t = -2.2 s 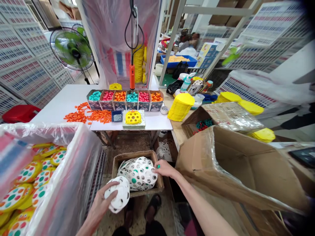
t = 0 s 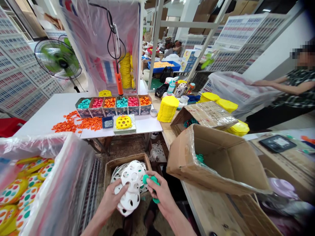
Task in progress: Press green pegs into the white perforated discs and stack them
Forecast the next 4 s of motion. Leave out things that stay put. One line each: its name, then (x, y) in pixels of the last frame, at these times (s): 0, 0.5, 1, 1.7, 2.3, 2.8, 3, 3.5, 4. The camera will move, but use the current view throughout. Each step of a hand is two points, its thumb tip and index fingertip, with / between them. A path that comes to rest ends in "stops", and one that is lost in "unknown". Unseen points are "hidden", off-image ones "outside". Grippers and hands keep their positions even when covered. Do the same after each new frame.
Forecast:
stack of white perforated discs: (128, 201) (131, 210) (132, 207) (133, 203) (134, 206) (136, 215) (136, 217) (127, 211) (116, 214)
handful of green pegs: (153, 186) (147, 186) (150, 183) (153, 184) (152, 185) (160, 182) (160, 180) (161, 189) (156, 180)
white perforated disc: (132, 176) (139, 185) (139, 185) (142, 182) (142, 187) (146, 194) (146, 193) (140, 185) (137, 175)
left hand: (130, 185)/(131, 184) (136, 190)/(138, 192) unknown
right hand: (146, 179)/(146, 174) (144, 187)/(140, 184) (145, 184)/(145, 181) (148, 186)/(148, 182) (148, 188)/(147, 185) (149, 193)/(153, 180) (148, 191)/(152, 180) (149, 181)/(153, 189) (149, 179)/(150, 179)

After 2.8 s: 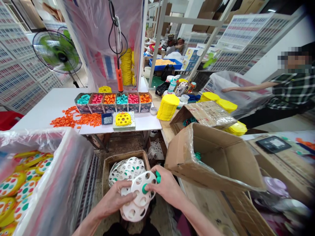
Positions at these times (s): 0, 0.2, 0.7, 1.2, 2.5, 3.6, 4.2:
stack of white perforated discs: (133, 208) (134, 209) (124, 205) (114, 207) (126, 195) (131, 186) (128, 194)
handful of green pegs: (158, 177) (158, 176) (158, 183) (154, 176) (154, 197) (152, 188) (154, 190)
white perforated disc: (144, 188) (144, 188) (138, 180) (135, 170) (137, 168) (137, 168) hidden
left hand: (139, 193)/(142, 191) (139, 190)/(143, 187) (127, 187)/(130, 181) (117, 194)/(121, 188) (123, 187)/(125, 172) (123, 172)/(124, 164) (128, 176)/(131, 178)
right hand: (146, 187)/(150, 175) (146, 186)/(150, 176) (147, 176)/(151, 184) (147, 174)/(148, 174) (149, 185)/(146, 182) (145, 182)/(144, 175) (149, 179)/(148, 176)

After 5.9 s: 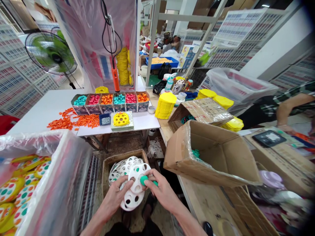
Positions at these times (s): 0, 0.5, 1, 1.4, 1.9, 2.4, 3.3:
stack of white perforated discs: (131, 197) (133, 199) (136, 203) (137, 202) (135, 200) (135, 199) (136, 204)
handful of green pegs: (150, 182) (151, 182) (152, 187) (149, 186) (147, 189) (147, 188) (157, 180)
left hand: (133, 181)/(135, 184) (135, 182)/(137, 187) (138, 183)/(140, 184) (137, 181)/(139, 182) (135, 183)/(136, 184) (134, 182)/(135, 183) (137, 186)/(140, 184)
right hand: (145, 180)/(144, 178) (146, 179)/(148, 178) (149, 184)/(143, 180) (146, 185)/(145, 178) (143, 189)/(143, 181) (143, 187)/(142, 181) (148, 180)/(146, 181)

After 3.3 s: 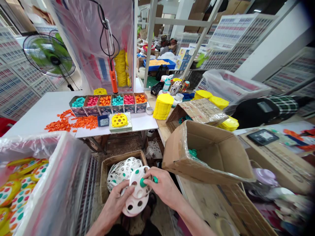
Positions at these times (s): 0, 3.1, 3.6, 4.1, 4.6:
stack of white perforated discs: (134, 203) (124, 192) (121, 188) (113, 191) (124, 218)
handful of green pegs: (154, 179) (152, 186) (153, 205) (144, 197) (141, 192)
white perforated disc: (141, 182) (131, 171) stops
left hand: (134, 186)/(138, 183) (120, 184)/(122, 168) (117, 188)/(118, 166) (110, 189)/(110, 169) (128, 212)/(138, 197)
right hand: (146, 180)/(144, 180) (154, 197)/(154, 171) (148, 192)/(146, 185) (144, 183)/(140, 179) (142, 176)/(141, 177)

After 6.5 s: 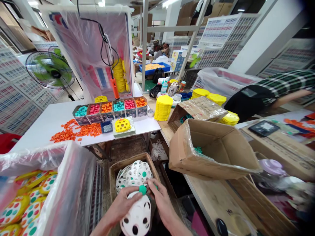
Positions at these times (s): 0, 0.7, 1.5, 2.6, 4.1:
stack of white perforated discs: (136, 216) (136, 205) (128, 198) (130, 196) (135, 203)
handful of green pegs: (145, 189) (153, 184) (158, 183) (155, 194) hidden
white perforated disc: hidden hidden (140, 194) (142, 193) (142, 204)
left hand: (143, 193)/(146, 194) (138, 190)/(140, 181) (135, 185)/(134, 186) (141, 185)/(142, 187) (139, 185)/(141, 189)
right hand: (148, 182)/(145, 185) (150, 182)/(151, 187) (153, 182)/(152, 183) (146, 194)/(148, 195) unknown

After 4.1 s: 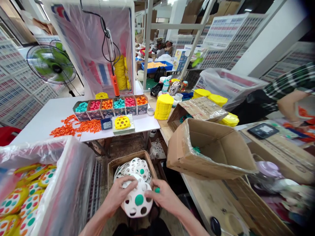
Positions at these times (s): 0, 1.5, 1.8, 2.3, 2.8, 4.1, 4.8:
stack of white perforated discs: (132, 198) (124, 202) (123, 201) (123, 201) (123, 201) (127, 201) (128, 205)
white perforated disc: (139, 199) (139, 172) stops
white perforated disc: hidden (133, 183) (131, 181) (131, 182) (132, 181) (139, 187) (141, 188)
left hand: (137, 180)/(138, 185) (126, 181)/(128, 179) (125, 179)/(127, 177) (125, 179)/(126, 176) (126, 179)/(127, 176) (134, 184)/(137, 180) (136, 187)/(139, 186)

